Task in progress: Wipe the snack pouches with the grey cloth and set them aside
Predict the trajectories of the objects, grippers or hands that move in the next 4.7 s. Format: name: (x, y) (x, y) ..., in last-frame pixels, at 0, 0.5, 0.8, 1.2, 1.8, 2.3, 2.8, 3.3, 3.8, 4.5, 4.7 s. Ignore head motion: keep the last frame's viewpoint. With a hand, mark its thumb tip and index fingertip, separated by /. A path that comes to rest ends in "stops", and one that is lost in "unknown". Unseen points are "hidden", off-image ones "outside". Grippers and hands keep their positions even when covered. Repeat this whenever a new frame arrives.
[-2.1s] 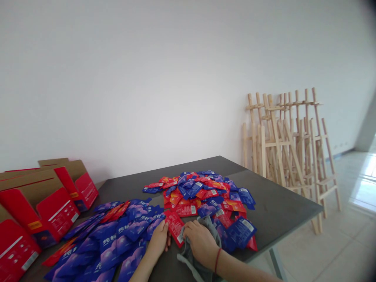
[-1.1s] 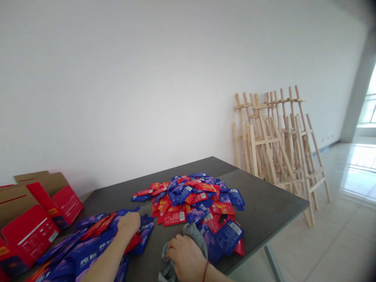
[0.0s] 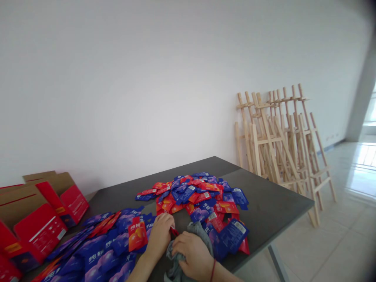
grey cloth: (188, 251) (192, 253) (190, 254) (189, 256) (194, 252) (194, 250) (193, 253) (193, 254) (197, 251) (194, 255) (189, 254)
red snack pouch: (173, 230) (174, 237) (171, 242) (169, 237) (174, 241) (173, 241) (173, 241) (174, 240) (174, 241) (165, 235) (168, 225)
left hand: (168, 228)/(175, 231) (173, 239)/(175, 235) (171, 231)/(172, 226) (171, 234)/(173, 228) (169, 241)/(167, 247) (167, 243)/(168, 249) (166, 242)/(168, 249) (165, 243)/(167, 249) (166, 245)/(167, 250) (159, 233)/(160, 240) (162, 232)/(165, 237)
right hand: (181, 263)/(172, 259) (184, 243)/(176, 234) (182, 248)/(172, 236) (178, 261)/(166, 253) (181, 239)/(177, 237) (181, 240)/(175, 239) (178, 249)/(173, 244) (175, 262)/(171, 254) (184, 239)/(181, 235) (183, 261)/(174, 257) (183, 235)/(176, 231)

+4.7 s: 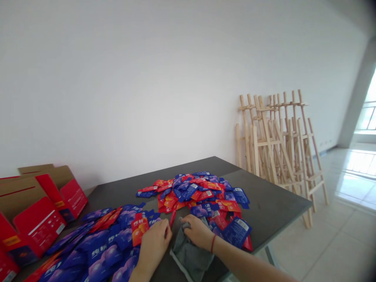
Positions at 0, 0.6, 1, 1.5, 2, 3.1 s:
grey cloth: (192, 251) (189, 249) (188, 246) (187, 242) (192, 247) (187, 244)
red snack pouch: (172, 222) (171, 226) (169, 228) (169, 231) stops
left hand: (166, 228)/(168, 233) (168, 222)/(168, 224) (169, 225)/(173, 235) (173, 228)/(173, 241) (173, 230)/(175, 241) (172, 231)/(173, 238)
right hand: (185, 232)/(178, 227) (178, 222)/(176, 225) unknown

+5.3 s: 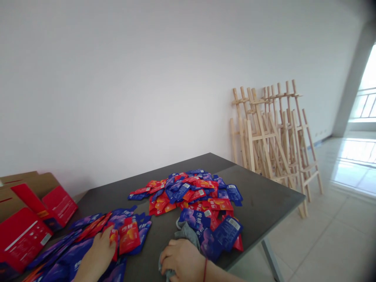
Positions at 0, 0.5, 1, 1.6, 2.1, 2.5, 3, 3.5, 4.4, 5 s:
grey cloth: (182, 248) (182, 247) (182, 245) (183, 246) (181, 243) (183, 237) (184, 239) (185, 242) (187, 241) (187, 240)
blue snack pouch: (189, 217) (189, 217) (186, 213) (161, 227) (159, 226) (164, 231) (164, 230) (168, 234) (163, 238) (161, 238)
right hand: (167, 278)/(162, 278) (168, 279)/(163, 278) (168, 277)/(162, 277) (170, 247)/(160, 240) (165, 247)/(158, 240) (170, 228)/(163, 222) (170, 253)/(161, 248) (178, 250)/(166, 251) (178, 246)/(170, 242) (177, 249)/(166, 247)

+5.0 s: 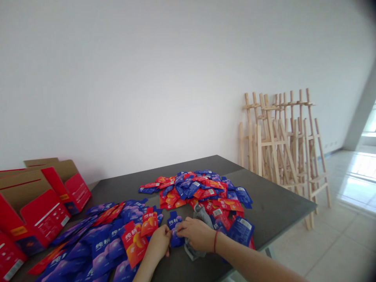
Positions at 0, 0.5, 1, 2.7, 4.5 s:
grey cloth: (197, 235) (195, 235) (199, 234) (193, 245) (186, 228)
left hand: (170, 230)/(171, 236) (169, 231)/(171, 236) (171, 230)/(171, 231) (168, 231)/(174, 237) (167, 234)/(173, 229)
right hand: (188, 242)/(177, 240) (184, 249)/(173, 246) (190, 234)/(185, 233) (185, 252)/(172, 246) (174, 227)/(172, 222)

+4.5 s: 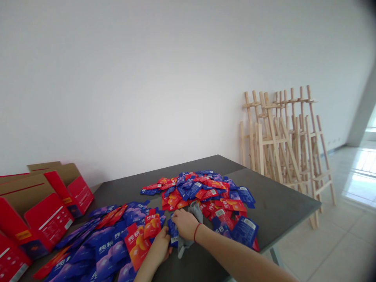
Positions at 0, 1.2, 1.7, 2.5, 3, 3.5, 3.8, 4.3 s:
grey cloth: (188, 230) (193, 243) (192, 241) (189, 237) (200, 240) (200, 238) (199, 238) (195, 231)
blue snack pouch: (174, 232) (127, 234) (137, 239) stops
blue snack pouch: (222, 228) (222, 228) (225, 234) (190, 201) (185, 226) (181, 237) (175, 219) (179, 224)
left hand: (169, 236)/(175, 230) (141, 234)/(144, 230) (221, 246)/(225, 229) (184, 205)/(180, 210) (180, 221)/(179, 230) (174, 244)/(180, 229) (174, 224)/(175, 226) (180, 229)/(180, 229)
right hand: (177, 228)/(174, 224) (182, 253)/(178, 248) unknown

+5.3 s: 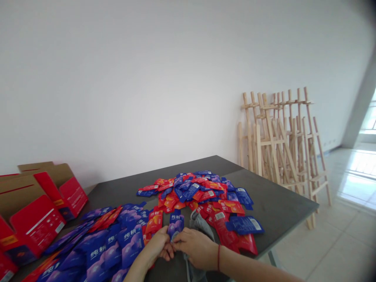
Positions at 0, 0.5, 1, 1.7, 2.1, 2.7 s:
grey cloth: (197, 246) (187, 232) (190, 238) (195, 243) (190, 231) (197, 245)
blue snack pouch: (176, 226) hidden hidden (176, 236) (174, 236) (175, 233)
right hand: (185, 256)/(175, 250) (178, 224)/(174, 222) (178, 232)/(171, 229) (184, 248)/(172, 242) (179, 227)/(176, 224) (189, 249)/(178, 245)

